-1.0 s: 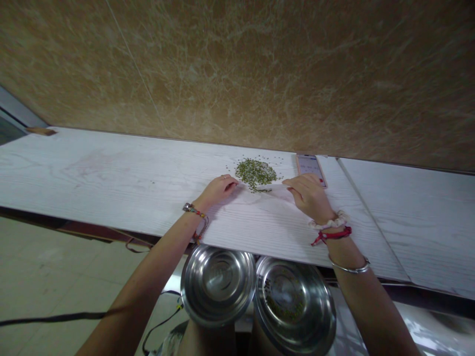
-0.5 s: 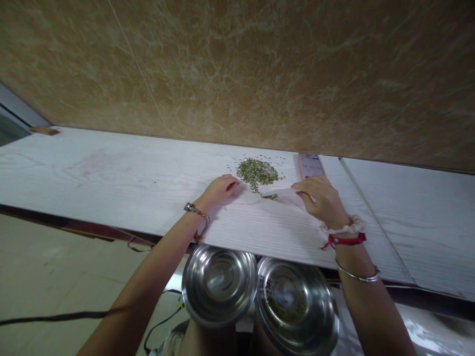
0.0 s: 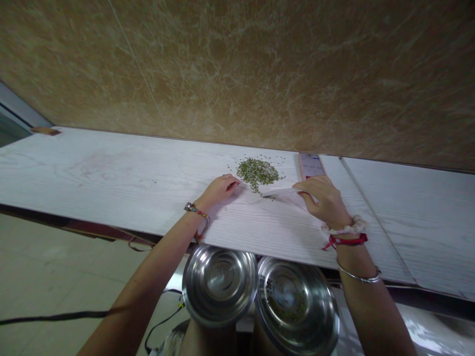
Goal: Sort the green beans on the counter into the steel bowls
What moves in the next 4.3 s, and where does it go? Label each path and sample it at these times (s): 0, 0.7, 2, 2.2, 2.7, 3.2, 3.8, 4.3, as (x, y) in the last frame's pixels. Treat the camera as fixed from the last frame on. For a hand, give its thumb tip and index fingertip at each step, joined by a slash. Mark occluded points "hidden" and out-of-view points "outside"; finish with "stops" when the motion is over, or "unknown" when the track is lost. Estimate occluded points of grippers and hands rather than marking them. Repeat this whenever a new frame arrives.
folded white paper: (282, 195) (284, 189) (286, 194) (285, 192) (285, 192) (296, 200) (304, 201) (293, 207)
small cluster of green beans: (270, 198) (270, 197) (274, 197) (276, 198) (276, 199) (279, 201) (282, 204) (281, 209)
right hand: (301, 190)/(291, 191) (302, 187)/(292, 186) (306, 191)/(298, 192) (311, 195)/(302, 195) (311, 195)/(302, 194) (318, 200)/(309, 201) (327, 203)/(318, 200) (315, 208)/(306, 206)

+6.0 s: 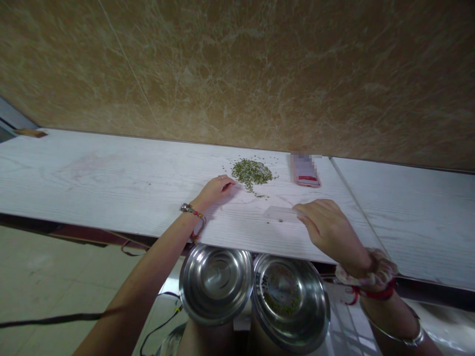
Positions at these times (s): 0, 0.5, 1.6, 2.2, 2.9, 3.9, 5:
folded white paper: (281, 213) (280, 219) (303, 241) (281, 186) (280, 191) (279, 191) (284, 195)
small cluster of green beans: (277, 222) (280, 233) hidden hidden hidden hidden hidden
right hand: (301, 215)/(290, 212) (302, 218)/(293, 219) (331, 241)/(320, 242) (299, 184)/(290, 183) (305, 196)/(296, 196) (305, 195)/(295, 196) (309, 198)/(300, 198)

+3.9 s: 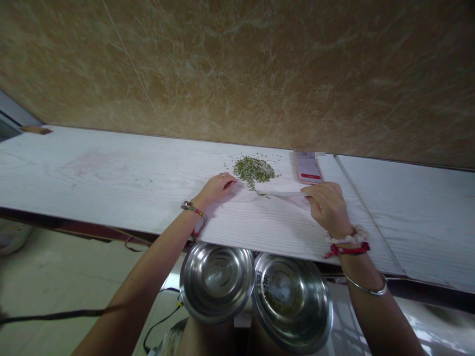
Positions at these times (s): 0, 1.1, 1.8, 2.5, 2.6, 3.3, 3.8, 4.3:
folded white paper: (281, 190) (287, 193) (288, 196) (284, 192) (283, 193) (282, 201) (291, 217) (298, 239)
right hand: (309, 194)/(298, 195) (313, 197)/(303, 197) (315, 198)/(306, 199) (312, 197)/(302, 197) (312, 197)/(301, 198) (305, 200)/(294, 202) (315, 217)/(305, 220) (326, 238)/(315, 242)

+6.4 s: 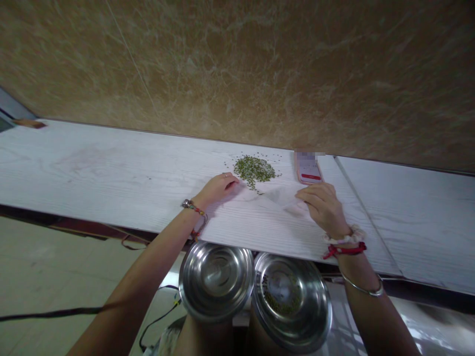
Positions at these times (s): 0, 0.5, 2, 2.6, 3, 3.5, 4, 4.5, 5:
folded white paper: (282, 197) (283, 197) (283, 194) (287, 190) (284, 191) (283, 191) (284, 187) stops
right hand: (303, 196)/(294, 199) (306, 196)/(295, 199) (306, 195)/(295, 196) (309, 192)/(298, 193) (307, 193)/(297, 193) (303, 193)/(295, 193) (303, 191)/(295, 190) (302, 191)/(294, 189) (298, 190)/(290, 189)

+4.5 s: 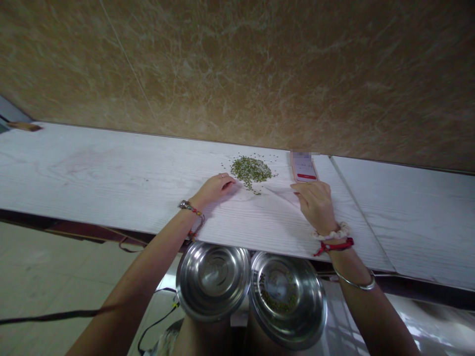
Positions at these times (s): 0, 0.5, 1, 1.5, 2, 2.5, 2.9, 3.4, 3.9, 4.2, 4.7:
folded white paper: (278, 188) (277, 188) (275, 192) (275, 196) (275, 193) (279, 191) (274, 194) (276, 194) (281, 197) stops
small cluster of green beans: hidden hidden (258, 193) (257, 195) (259, 196) (262, 197) (263, 198) (265, 199) stops
right hand: (298, 190)/(289, 189) (294, 190)/(286, 189) (297, 193)/(288, 193) (293, 193)/(285, 195) (297, 193)/(287, 195) (302, 192)/(293, 193) (294, 193)/(286, 195) (298, 193)/(289, 196) (302, 195)/(293, 197) stops

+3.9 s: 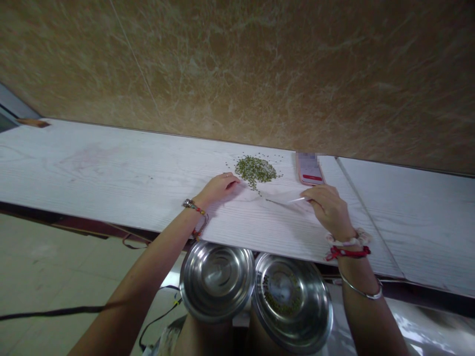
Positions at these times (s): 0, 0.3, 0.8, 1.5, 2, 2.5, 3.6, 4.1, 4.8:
folded white paper: (286, 198) (287, 199) (285, 199) (289, 201) (290, 201) (294, 207) (288, 218) (301, 212) (286, 227)
small cluster of green beans: (269, 200) (269, 201) (270, 202) (272, 204) (273, 205) (275, 211) hidden (280, 226) (280, 232)
right hand: (308, 197)/(299, 199) (312, 198)/(302, 199) (309, 196)/(298, 200) (313, 199)/(303, 202) (313, 201)/(303, 203) (320, 208)/(309, 209) (309, 214)/(300, 218) (324, 214)/(314, 210) (310, 229)/(298, 227)

